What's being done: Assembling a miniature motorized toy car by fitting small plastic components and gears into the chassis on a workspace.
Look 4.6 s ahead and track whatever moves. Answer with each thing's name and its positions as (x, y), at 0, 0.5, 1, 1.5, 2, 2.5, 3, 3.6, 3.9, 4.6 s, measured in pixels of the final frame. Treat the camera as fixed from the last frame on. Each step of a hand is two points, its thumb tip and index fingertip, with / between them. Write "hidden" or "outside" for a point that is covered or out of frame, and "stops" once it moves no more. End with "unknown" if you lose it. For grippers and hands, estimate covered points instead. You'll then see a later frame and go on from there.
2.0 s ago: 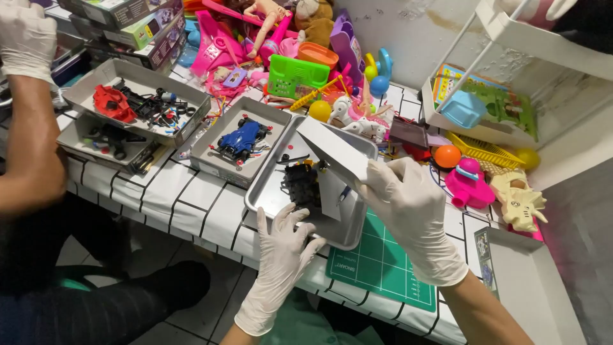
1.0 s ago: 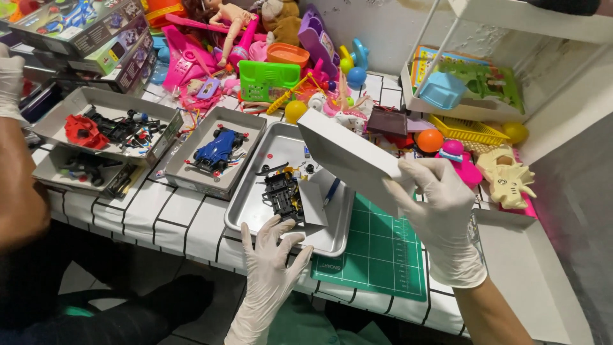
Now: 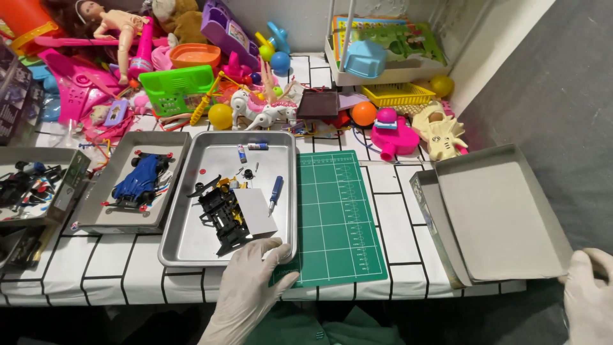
shallow gray cardboard box: (503, 213) (491, 217) stops
green cutting mat: (330, 218) (322, 216) (324, 212) (326, 209) (334, 213) (351, 223) stops
black toy car chassis: (223, 215) (223, 215) (223, 215) (223, 215) (223, 215) (223, 215) (223, 215) (218, 223) (233, 204) (339, 244)
left hand: (295, 275)/(286, 247) (263, 259)/(278, 254) (262, 251)/(274, 247) (257, 259)/(274, 251) (256, 262)/(275, 247) (261, 265)/(274, 260) (249, 249)/(238, 225) (212, 211)/(202, 185) (210, 193)/(192, 179) (250, 240)/(257, 226)
right hand: (582, 254)/(579, 250) (329, 294)/(321, 255) (336, 278)/(337, 247) (352, 235)/(356, 209) (293, 177)/(302, 148) (308, 185)/(318, 154) (327, 201)/(326, 176) (343, 195)/(339, 184) (340, 198)/(336, 176) (339, 216)/(329, 197)

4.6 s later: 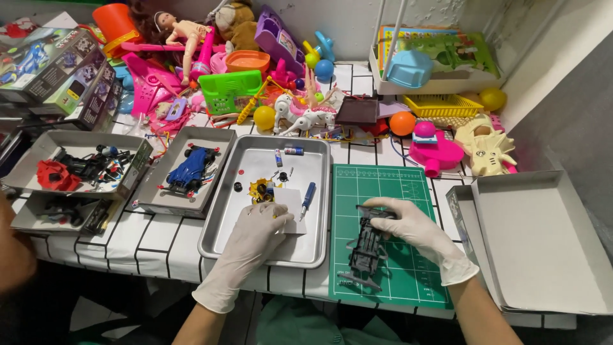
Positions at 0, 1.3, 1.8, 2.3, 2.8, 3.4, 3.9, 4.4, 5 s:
black toy car chassis: (368, 247) (355, 251) stops
white-backed sticker sheet: (289, 209) (240, 234) stops
blue-handled screwdriver: (307, 199) (302, 206) (301, 209) (302, 207) (303, 192) (352, 198) (377, 186) (388, 197) (389, 199)
yellow toy car body shell: (262, 193) (262, 193) (267, 197) (269, 196) (259, 195) (240, 196) (250, 220) (237, 220) (262, 207)
left hand: (282, 235)/(290, 222) (246, 212)/(246, 196) (277, 213)/(253, 170) (263, 194)/(260, 171) (251, 193)/(250, 174) (234, 201)/(231, 188) (238, 221)/(241, 220) (227, 228)/(225, 219) (243, 197)/(243, 200)
right hand: (371, 221)/(362, 202) (315, 206)/(308, 199) (303, 207)/(304, 206) (311, 206)/(306, 205) (309, 198)/(296, 185) (347, 188)/(333, 180) (371, 187)/(363, 181) (383, 197)/(376, 186) (384, 201)/(378, 191)

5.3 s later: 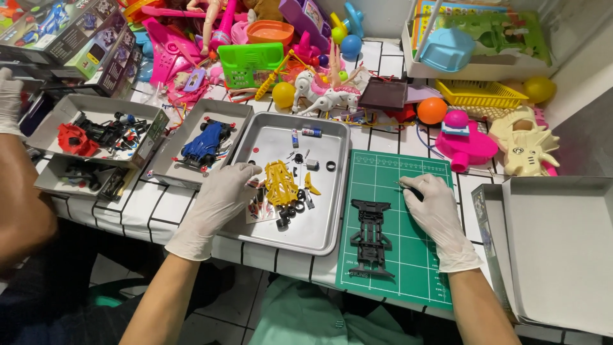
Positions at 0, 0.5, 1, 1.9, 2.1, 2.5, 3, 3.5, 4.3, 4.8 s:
small black wheel: (252, 163) (252, 163) (253, 168) (269, 182) (267, 192) (254, 210) (247, 219) (258, 221) (261, 223) (284, 220)
thin metal axle: hidden hidden hidden hidden hidden hidden hidden hidden (287, 164) (397, 188)
left hand: (253, 191)/(261, 172) (262, 210)/(254, 176) (252, 179)/(255, 161) (269, 189)/(275, 178) (271, 198)/(272, 182) (261, 217)/(262, 199) (253, 227)/(256, 210) (264, 230)/(266, 213) (265, 232)/(269, 215) (289, 230)/(293, 213)
right hand: (406, 192)/(400, 182) (406, 193)/(400, 182) (405, 193)/(400, 182) (407, 192)/(401, 183) (407, 192)/(402, 184) (371, 182)/(362, 177) (304, 171)/(298, 174) (304, 183)/(305, 182) (294, 164)/(294, 166) (403, 191)/(403, 191)

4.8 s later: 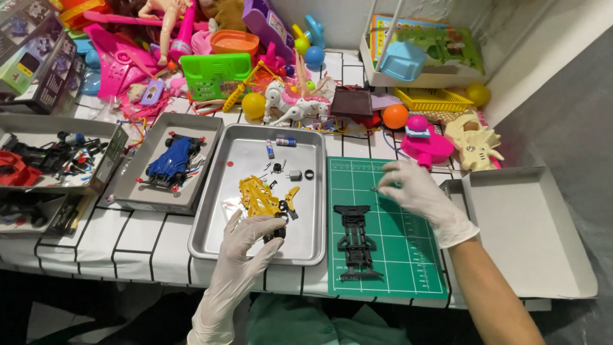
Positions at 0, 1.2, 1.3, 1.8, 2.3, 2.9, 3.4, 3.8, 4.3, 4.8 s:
small black wheel: (279, 233) (338, 201) (351, 188) (358, 179) (356, 182) (355, 186) stops
thin metal axle: (374, 190) (366, 193) (372, 190) (370, 184) (363, 186) (360, 189) stops
left hand: (282, 242)/(284, 225) (343, 205)/(344, 191) (354, 190)/(355, 179) (360, 183)/(362, 171) (357, 186)/(362, 172) (356, 188)/(362, 176) (356, 193)/(361, 180) (358, 193)/(364, 180) (359, 188)/(365, 178) (358, 194)/(362, 182)
right hand: (380, 192)/(379, 192) (366, 194)/(362, 191) (374, 186)/(368, 183) (379, 184)/(370, 183) (372, 188)/(362, 185) (370, 192)/(359, 187) (366, 193)/(356, 189) stops

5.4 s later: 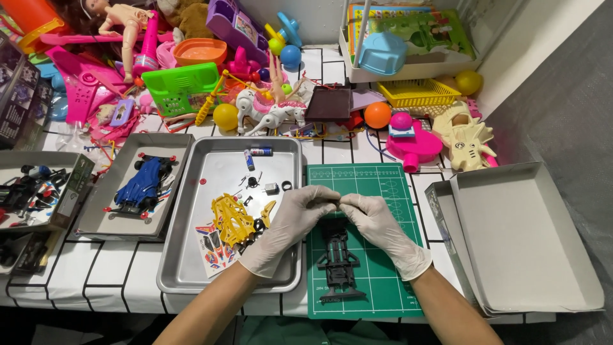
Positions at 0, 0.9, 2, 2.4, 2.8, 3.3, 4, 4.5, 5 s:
small black wheel: hidden hidden hidden hidden hidden hidden hidden (257, 219) (285, 204)
left hand: (340, 209)/(343, 196) (340, 209)/(341, 195) (335, 206)/(339, 196) (335, 207)/(339, 199) (336, 207)/(343, 195) (338, 205)/(340, 198) (298, 194)/(306, 185) (263, 232)/(263, 216) (286, 212)/(296, 198)

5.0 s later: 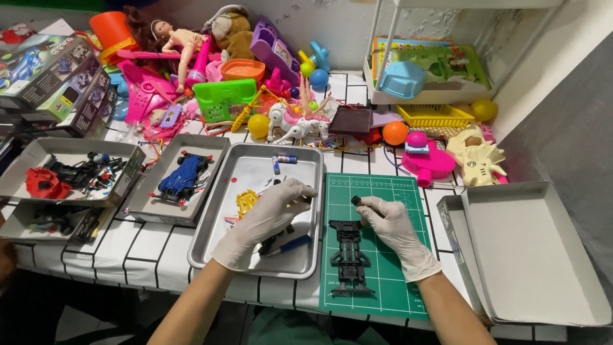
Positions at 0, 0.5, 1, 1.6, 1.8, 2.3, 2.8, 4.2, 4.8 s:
small black wheel: (307, 199) (342, 198) (344, 199) (347, 205) (347, 206) (345, 207) (345, 208) (348, 206) (349, 202)
left hand: (308, 207)/(317, 195) (341, 199)/(348, 188) (345, 205)/(351, 191) (350, 212)/(355, 197) (351, 213)/(355, 198) (351, 215)/(355, 201) (350, 215)/(352, 201) (351, 209)/(354, 197) (355, 209)/(360, 194)

